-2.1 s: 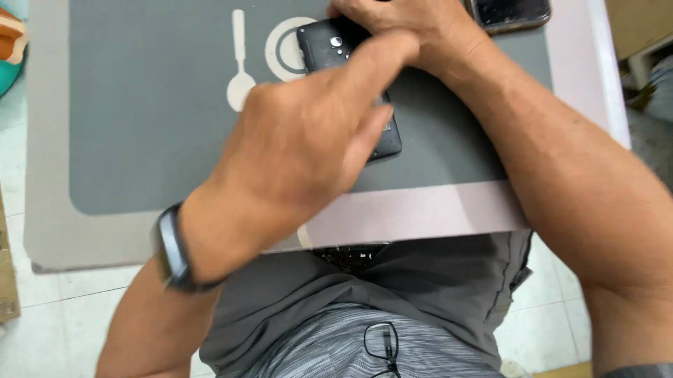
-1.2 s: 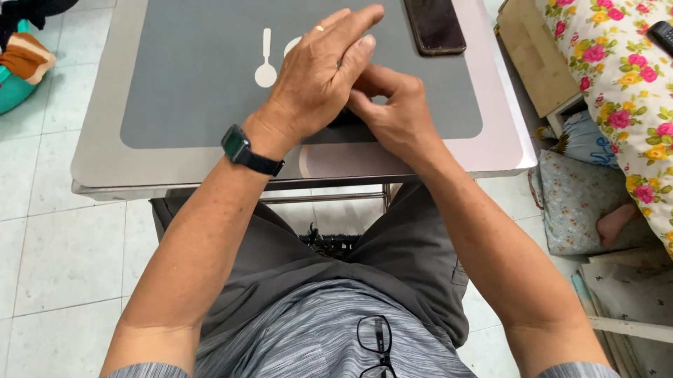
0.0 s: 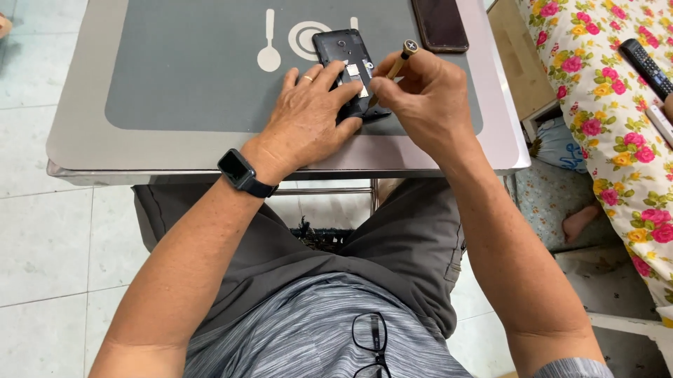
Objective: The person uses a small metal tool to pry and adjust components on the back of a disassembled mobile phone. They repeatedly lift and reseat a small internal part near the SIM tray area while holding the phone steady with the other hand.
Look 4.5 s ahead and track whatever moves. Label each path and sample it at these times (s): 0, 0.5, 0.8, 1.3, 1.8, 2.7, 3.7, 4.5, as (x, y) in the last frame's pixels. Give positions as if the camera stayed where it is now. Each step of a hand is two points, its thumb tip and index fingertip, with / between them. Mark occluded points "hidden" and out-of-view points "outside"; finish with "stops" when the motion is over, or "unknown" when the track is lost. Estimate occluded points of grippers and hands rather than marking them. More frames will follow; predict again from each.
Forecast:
small gold screwdriver: (392, 72) (390, 71) (384, 81) (370, 76) (365, 87) (366, 77) stops
left hand: (356, 122)/(359, 89) (372, 106)/(354, 115) (364, 119)/(368, 96) (341, 112)/(346, 93) (338, 108)/(343, 98) stops
right hand: (372, 84)/(380, 86) (381, 84)/(397, 2) (386, 64)/(391, 61) (371, 55)/(372, 56) (377, 54)/(352, 20) (371, 43)/(344, 34) (366, 52)/(360, 40) (364, 66)/(338, 45)

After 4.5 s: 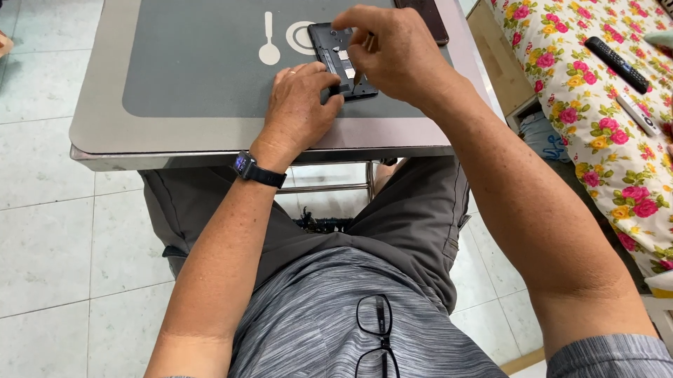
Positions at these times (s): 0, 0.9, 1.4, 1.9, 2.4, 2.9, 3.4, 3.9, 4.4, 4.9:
right hand: (360, 48)/(337, 30) (364, 51)/(340, 28) (355, 44)/(349, 27) (356, 40)/(345, 24) (362, 45)/(329, 36) (364, 49)/(332, 32) (355, 51)/(335, 26) (359, 53)/(339, 34) (347, 38)/(351, 25) (366, 42)/(343, 22)

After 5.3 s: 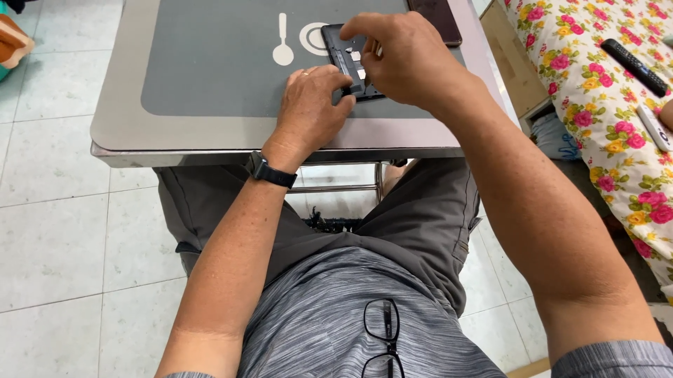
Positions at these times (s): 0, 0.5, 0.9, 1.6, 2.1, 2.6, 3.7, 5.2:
black phone with back cover removed: (353, 63) (354, 62) (356, 60) (354, 50) (357, 55) (362, 52) (363, 57) (364, 61)
small gold screwdriver: (373, 63) (376, 66) (379, 63) (373, 47) (374, 57) (387, 63) hidden (382, 68)
left hand: (352, 96)/(352, 87) (352, 96)/(352, 88) (351, 102)/(351, 88) (341, 85)/(336, 75) (348, 105)/(346, 72) (340, 103)/(350, 79) (364, 119)/(346, 83) (361, 113)/(356, 76)
right hand: (372, 54)/(345, 41) (375, 52)/(362, 34) (376, 56)/(362, 34) (377, 37)/(351, 16) (369, 49)/(357, 30) (394, 58)/(373, 56) unknown

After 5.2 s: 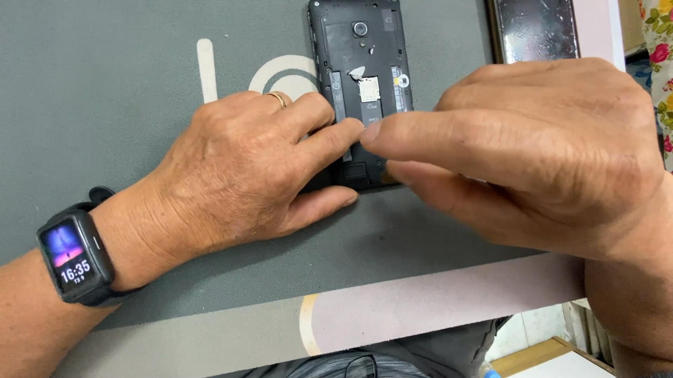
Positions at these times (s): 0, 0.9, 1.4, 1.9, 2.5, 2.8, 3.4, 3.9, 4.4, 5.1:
small gold screwdriver: (391, 175) (426, 166) hidden hidden hidden hidden (431, 166) (416, 178) (415, 176) (413, 174)
right hand: (400, 139)/(382, 138) (461, 106)/(398, 129) (445, 119)/(390, 155) (454, 158)/(387, 145) (457, 148)/(386, 143) (455, 167)/(387, 165) (460, 140)/(384, 145) (452, 142)/(387, 138) (428, 184)/(392, 162) (435, 143)/(393, 130)

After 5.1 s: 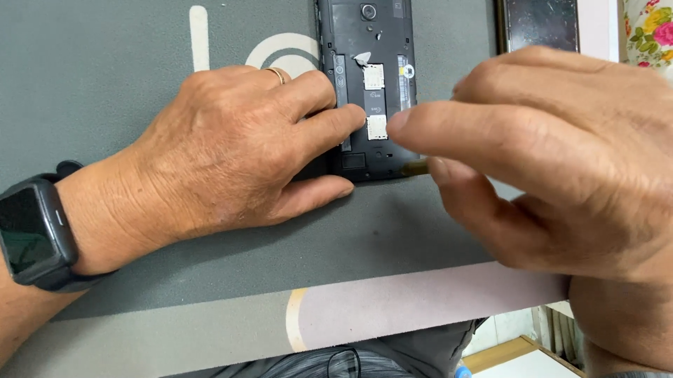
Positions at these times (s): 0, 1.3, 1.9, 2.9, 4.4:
small gold screwdriver: (424, 167) (428, 165) (421, 172) (433, 177) (448, 162)
left hand: (347, 183)/(346, 119) (347, 184)/(344, 119) (348, 183)/(342, 120) (343, 186)/(326, 129) (345, 188)/(321, 132)
right hand: (450, 136)/(407, 119) (468, 121)/(413, 121) (469, 120)/(413, 127) (464, 139)/(405, 142) (454, 113)/(422, 106)

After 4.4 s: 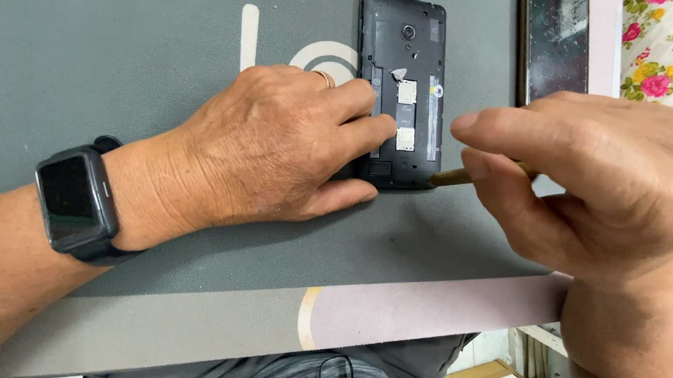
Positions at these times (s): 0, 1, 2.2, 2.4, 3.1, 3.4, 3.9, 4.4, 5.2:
small gold screwdriver: (486, 172) (490, 172) (479, 174) (495, 166) (478, 174) (490, 168) (498, 163) (484, 173) (457, 182)
right hand: (495, 128)/(468, 118) (486, 132)/(472, 118) (479, 156)/(463, 131) (481, 132)/(475, 113) (499, 155)/(461, 139) (468, 153)/(466, 119) (479, 140)/(473, 107) (490, 145)/(464, 128) (494, 158)/(452, 167)

